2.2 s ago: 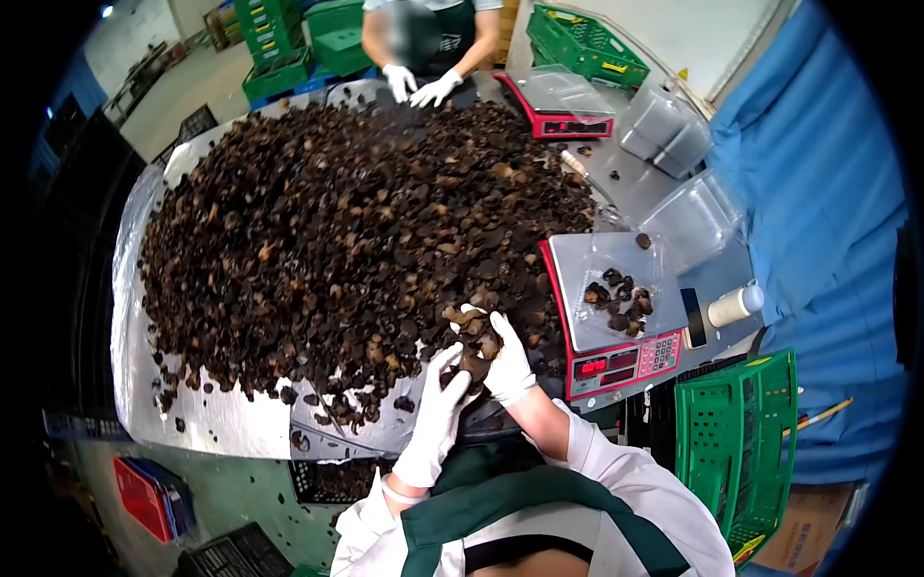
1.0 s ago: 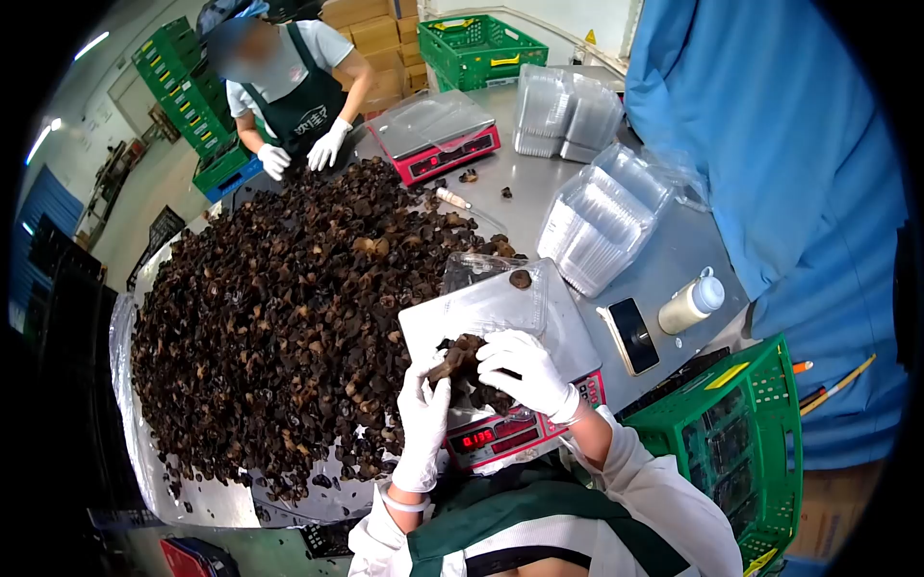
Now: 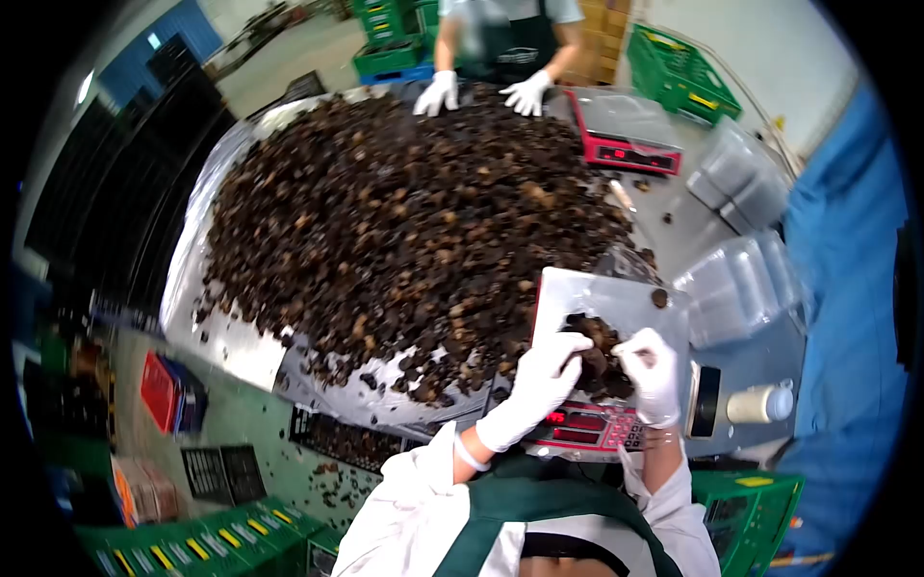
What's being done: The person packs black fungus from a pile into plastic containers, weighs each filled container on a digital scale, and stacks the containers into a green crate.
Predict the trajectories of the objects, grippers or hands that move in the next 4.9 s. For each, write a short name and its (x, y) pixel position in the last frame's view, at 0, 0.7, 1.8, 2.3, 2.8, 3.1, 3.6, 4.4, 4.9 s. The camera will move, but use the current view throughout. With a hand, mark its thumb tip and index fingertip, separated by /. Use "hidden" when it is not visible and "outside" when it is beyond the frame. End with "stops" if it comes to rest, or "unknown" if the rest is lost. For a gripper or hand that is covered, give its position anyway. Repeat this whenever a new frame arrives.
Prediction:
small clump of black fungus: hidden hidden (360, 381) (361, 381) (338, 379) (326, 374) (335, 380) (379, 367) (383, 364)
handful of black fungus: hidden hidden hidden hidden hidden hidden hidden (409, 359) (454, 357)
left hand: (576, 359)/(585, 343) (562, 380)/(563, 350) (348, 375)/(364, 362) (340, 363)/(362, 360) (322, 360)/(342, 366) (309, 357)/(327, 359) (318, 363)/(337, 361) (360, 353)/(386, 349) (431, 370)/(426, 363)
right hand: (622, 355)/(620, 353) (648, 305)/(645, 293) (477, 378)/(477, 366) (442, 386)/(447, 383) (438, 383)/(440, 369) (442, 372)/(445, 366) (391, 383)/(402, 342) (390, 363)/(396, 342) (475, 350)/(447, 332)

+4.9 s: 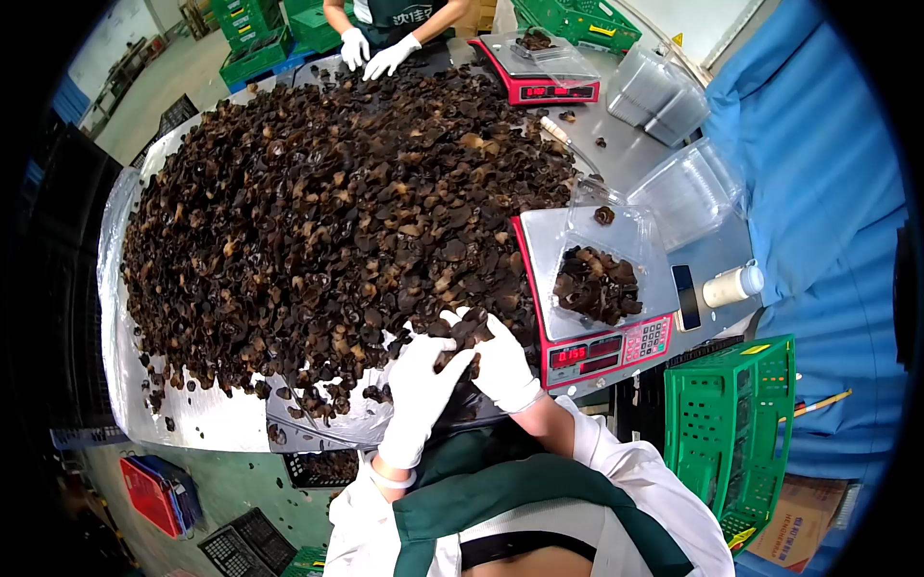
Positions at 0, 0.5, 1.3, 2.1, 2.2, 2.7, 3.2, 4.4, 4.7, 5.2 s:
round piece of black fungus: (603, 215) (603, 215) (603, 215) (603, 215) (603, 215) (603, 215) (603, 215) (603, 216) (622, 214) (590, 239)
small clump of black fungus: (396, 369) (406, 362) hidden (373, 445) (359, 448) hidden hidden hidden hidden hidden
handful of black fungus: (469, 332) (499, 323) (504, 349) (450, 356) (444, 357) (426, 369) (407, 382) hidden hidden hidden
left hand: (460, 354)/(451, 349) (397, 366)/(405, 362) (433, 382)/(422, 366) (363, 433)/(368, 430) (343, 433)/(351, 435) (380, 404)/(368, 387) (397, 377)/(397, 367) (546, 301)/(538, 271) (594, 297)/(598, 276) (525, 265)/(523, 243)
right hand: (487, 317)/(454, 308) (509, 314)/(488, 319) (515, 327)/(495, 328) (427, 355)/(429, 346) (430, 351)/(431, 346) (404, 359)/(397, 343) (413, 382)/(405, 365) (600, 220)/(599, 206) (618, 219)/(620, 212) (582, 245)/(585, 223)

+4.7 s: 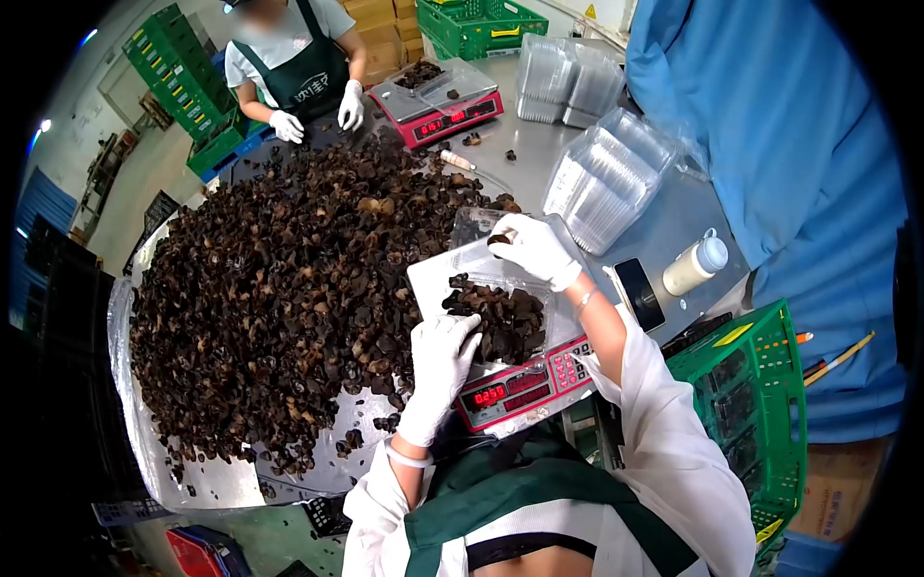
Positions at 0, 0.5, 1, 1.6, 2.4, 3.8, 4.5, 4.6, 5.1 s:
clear plastic clamshell container: (494, 307) (494, 307) (494, 307) (497, 311) (491, 326) (778, 424) hidden hidden hidden
round piece of black fungus: (498, 241) (459, 282) hidden hidden hidden hidden hidden hidden hidden
left hand: (477, 340)/(473, 319) (387, 329)/(380, 309) (408, 326)/(407, 302) (406, 345)/(407, 326) (439, 373)/(436, 363) (609, 365)/(617, 346) (446, 443)/(449, 431) (427, 459)/(429, 448) (347, 481)/(346, 475)
right hand: (493, 249)/(496, 240) (451, 290)/(451, 266) (430, 317)/(421, 285) (537, 255)/(561, 230) (542, 351)/(544, 363) (797, 423)/(801, 422) (615, 190)/(618, 186) (608, 189)/(615, 188) (638, 166)/(648, 175)

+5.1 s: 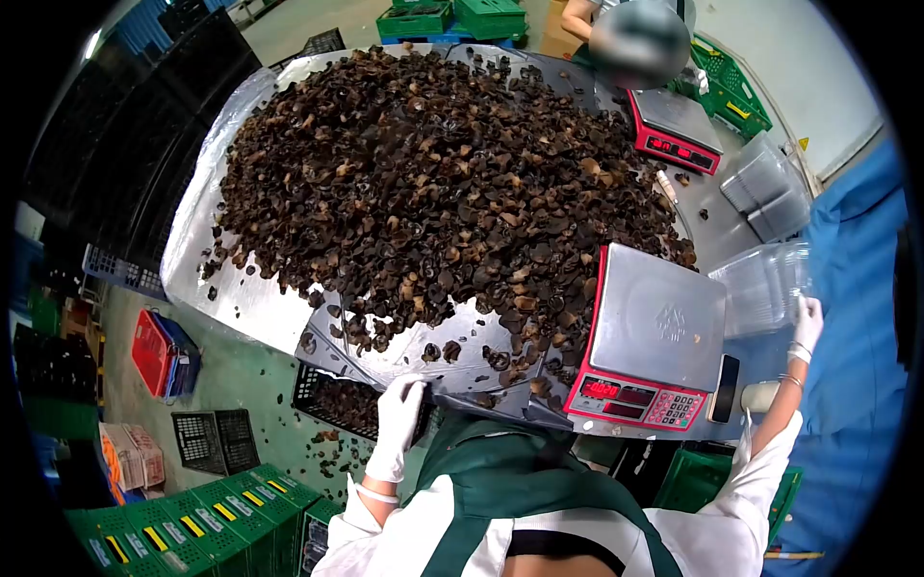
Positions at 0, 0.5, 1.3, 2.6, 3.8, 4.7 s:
clear plastic clamshell container: (762, 287) (661, 320) stops
small clump of brown fungus: hidden hidden hidden (527, 352) (661, 347) (661, 347)
left hand: (421, 387)/(422, 381) (455, 361)/(458, 339) (413, 372)/(412, 348) (488, 334)/(486, 319) (451, 308)/(452, 293) (426, 386)/(431, 357)
right hand: (794, 297)/(796, 308) (648, 388)/(661, 372) (523, 367)/(522, 354) (545, 332)/(523, 324) (472, 314)/(466, 281) (493, 390)/(490, 364)

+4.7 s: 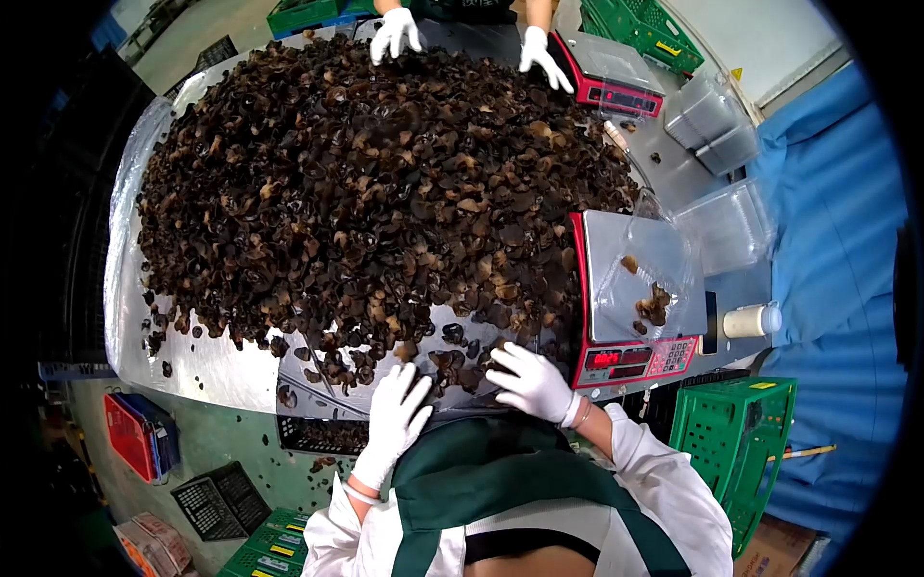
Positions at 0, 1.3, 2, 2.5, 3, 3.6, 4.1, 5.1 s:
handful of black fungus: hidden (472, 356) (459, 365) (450, 350) (513, 322) (660, 295) hidden hidden
left hand: (430, 408)/(427, 378) (417, 393)/(395, 360) (448, 389)/(450, 356) (438, 358)/(434, 339) (447, 305)/(476, 284) (645, 269)/(645, 262) (450, 345)/(447, 332) (426, 426)/(442, 418)
right hand: (501, 392)/(492, 369) (402, 413)/(395, 396) (461, 393)/(455, 340) (474, 340)/(468, 324) (581, 305)/(553, 279) (708, 285)/(700, 268) (713, 293)/(706, 287) (507, 396)/(500, 381)

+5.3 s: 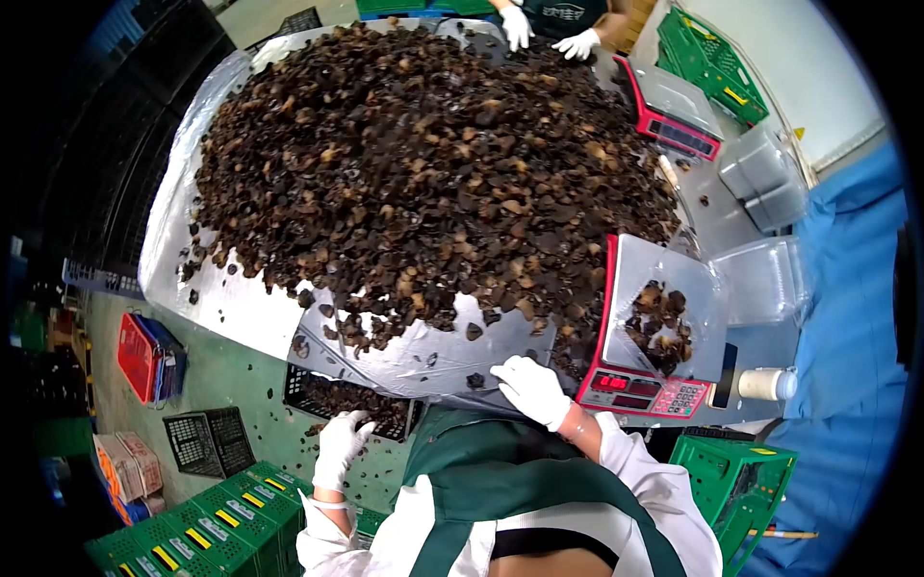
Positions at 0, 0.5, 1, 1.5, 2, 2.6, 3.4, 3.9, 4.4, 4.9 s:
handful of black fungus: hidden hidden hidden hidden hidden hidden (472, 367) (508, 344) (622, 329) (687, 331)
left hand: (376, 421)/(374, 418) (440, 379)/(437, 370) (332, 336)/(313, 317) (379, 292)/(366, 262) (436, 372)/(449, 350) (423, 387)/(429, 373) (438, 379)/(444, 360) (428, 328)/(445, 317) (510, 299)/(534, 286) (639, 281)/(649, 274)
right hand: (499, 388)/(490, 373) (562, 338)/(563, 315) (495, 296)/(502, 249) (400, 286)/(375, 256) (487, 351)/(471, 331) (504, 355)/(482, 335) (490, 371)/(489, 351) (534, 315)/(509, 308) (660, 317)/(637, 304) (745, 334)/(709, 330)

